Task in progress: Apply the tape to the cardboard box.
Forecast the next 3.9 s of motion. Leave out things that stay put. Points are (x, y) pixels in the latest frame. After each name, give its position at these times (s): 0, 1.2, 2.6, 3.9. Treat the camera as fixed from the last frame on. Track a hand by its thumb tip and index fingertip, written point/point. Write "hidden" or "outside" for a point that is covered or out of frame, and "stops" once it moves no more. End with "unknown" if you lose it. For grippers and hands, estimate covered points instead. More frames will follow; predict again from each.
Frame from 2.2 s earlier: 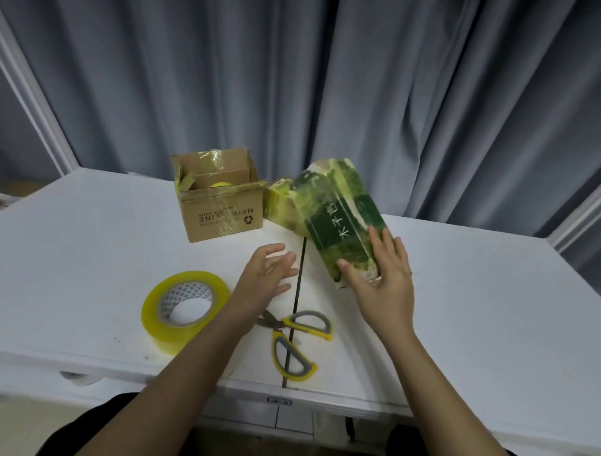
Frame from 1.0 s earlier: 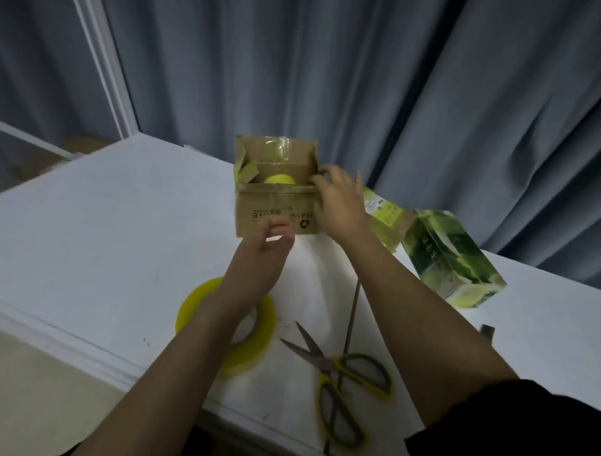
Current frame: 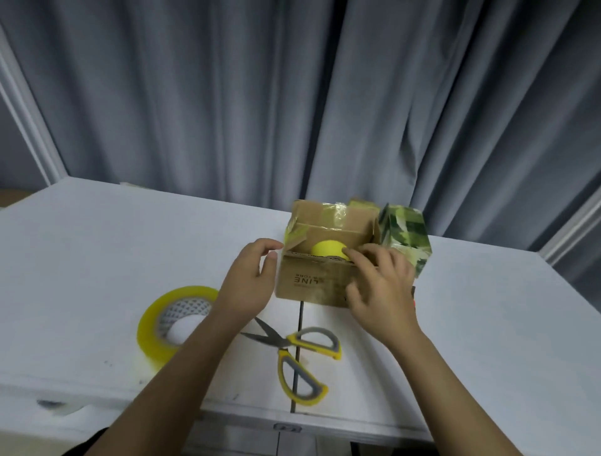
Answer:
left hand: (270, 249)/(284, 245) (334, 267)/(321, 260) (329, 250)/(326, 259) (229, 359)/(207, 316)
right hand: (355, 283)/(349, 254) (347, 277)/(342, 253) (337, 260)/(336, 254) (255, 344)/(258, 300)

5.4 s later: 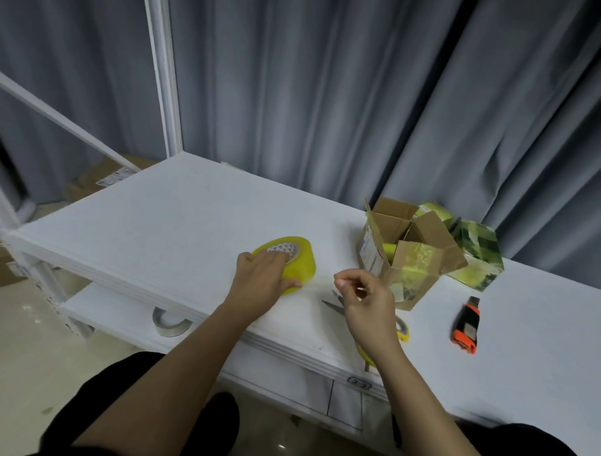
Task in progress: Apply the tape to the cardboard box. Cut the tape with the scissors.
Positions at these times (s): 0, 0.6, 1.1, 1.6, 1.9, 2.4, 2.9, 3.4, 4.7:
yellow tape roll: (285, 262) (287, 278) (286, 282) (314, 260) (315, 255) (304, 257) stops
yellow-handled scissors: (373, 327) (373, 327) (373, 327) (373, 327) (373, 327) (363, 323) (344, 316) (308, 263) (305, 306)
strip of clear tape: hidden hidden hidden (270, 276) (261, 271) (262, 279) (265, 287) (249, 274) (238, 247)
left hand: (302, 276)/(287, 255) (322, 344)/(298, 334) (264, 318)/(263, 329) (253, 268)/(250, 275) (228, 270)/(232, 276) (241, 279)/(240, 279) (244, 285)/(247, 290) (218, 265)/(223, 270) (224, 238)/(223, 242)
right hand: (342, 280)/(336, 279) (332, 346)/(326, 317) (310, 310)/(303, 277) (287, 277)/(304, 262) (306, 273)/(308, 253) (380, 337)/(384, 329) (349, 329)/(355, 301) (304, 270)/(305, 237) (303, 318)/(312, 296)

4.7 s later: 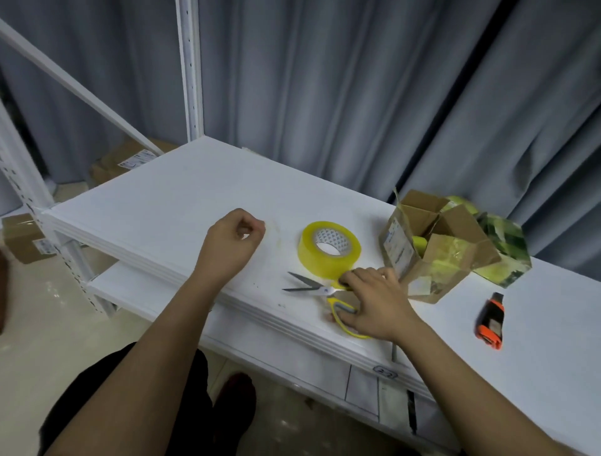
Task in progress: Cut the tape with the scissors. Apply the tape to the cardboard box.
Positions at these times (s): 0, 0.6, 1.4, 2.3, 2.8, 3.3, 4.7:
yellow-handled scissors: (334, 296) (365, 328) stops
strip of clear tape: (273, 235) (420, 258) (473, 232) (479, 246) (469, 248) (483, 243) (462, 236)
left hand: (260, 226)/(259, 230) (404, 249)/(407, 249) (464, 222)/(485, 210) (447, 216)/(447, 220) (461, 219)/(459, 224) (476, 230)/(475, 233) (446, 253)/(461, 210)
right hand: (333, 308)/(342, 286) (443, 261)/(427, 257) (479, 242)/(471, 241) (505, 246)/(504, 243) (484, 245)/(472, 240) (498, 245)/(504, 229) (470, 248)/(488, 229)

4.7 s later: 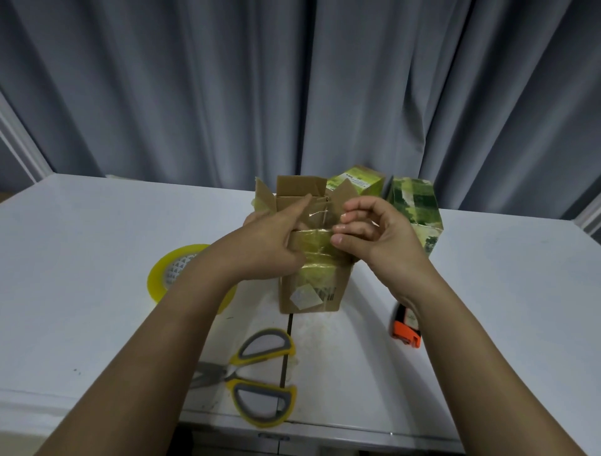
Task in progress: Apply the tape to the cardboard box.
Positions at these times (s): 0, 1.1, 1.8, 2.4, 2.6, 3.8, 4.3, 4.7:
strip of clear tape: (318, 226) (314, 227) (309, 239) (322, 244) (318, 249) (320, 255) stops
left hand: (306, 253)/(317, 190) (330, 249)/(305, 191) (308, 230)/(311, 204) (316, 233)/(316, 214) (312, 228)/(312, 210) (321, 243)/(322, 238) (316, 251)/(306, 251) (310, 280)/(300, 240)
right hand: (330, 239)/(342, 209) (328, 236)/(334, 213) (337, 237)/(319, 233) (335, 261)/(313, 268) (330, 267)/(317, 280) (324, 255)/(335, 244) (323, 247)/(320, 245) (334, 244)/(327, 240)

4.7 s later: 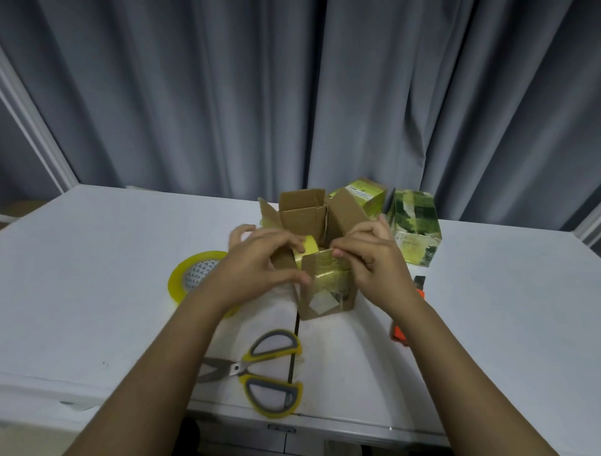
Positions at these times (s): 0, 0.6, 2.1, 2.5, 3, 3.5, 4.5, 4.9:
brown cardboard box: (321, 255) (329, 247) (314, 237) stops
yellow tape roll: (204, 282) (204, 282) (204, 282) (210, 287) (205, 286) (208, 284) (174, 282) (171, 288)
left hand: (316, 283)/(306, 247) (314, 242)/(305, 240) (332, 261)/(317, 219) (212, 275)/(212, 256) (184, 316)/(171, 259) (193, 314)/(167, 273) (151, 292)/(148, 284) (123, 271)/(130, 274)
right hand: (337, 251)/(331, 248) (340, 263)/(336, 258) (333, 254)/(343, 218) (279, 311)/(272, 299) (224, 311)/(206, 275) (205, 314)/(191, 287) (181, 294)/(176, 269) (177, 295)/(166, 273)

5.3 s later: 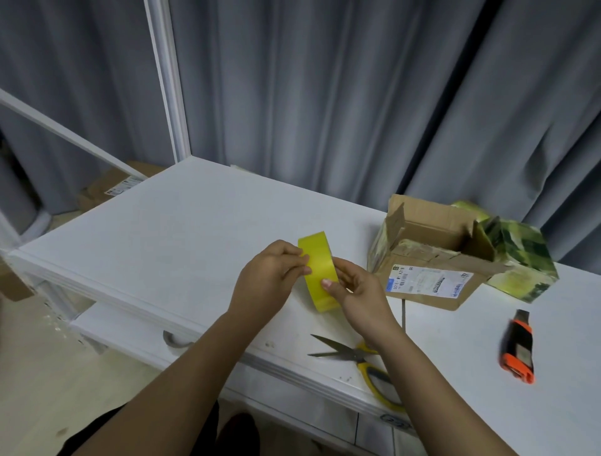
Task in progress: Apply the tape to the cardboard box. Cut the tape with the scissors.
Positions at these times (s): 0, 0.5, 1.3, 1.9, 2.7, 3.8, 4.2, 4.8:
yellow tape roll: (319, 271) (321, 275) (306, 259) (307, 277) (337, 267) (328, 273) (326, 271) (328, 260)
left hand: (306, 267)/(307, 259) (282, 268)/(300, 266) (311, 240)/(317, 244) (323, 255)/(305, 259) (344, 288)/(342, 246) (322, 298)/(322, 303) (291, 282)/(293, 286) (250, 278)/(250, 283)
right hand: (322, 280)/(319, 260) (328, 289)/(320, 261) (318, 253)/(315, 245) (341, 230)/(341, 228) (389, 291)/(392, 279) (358, 341)/(347, 329) (320, 298)/(319, 271) (336, 289)/(331, 259)

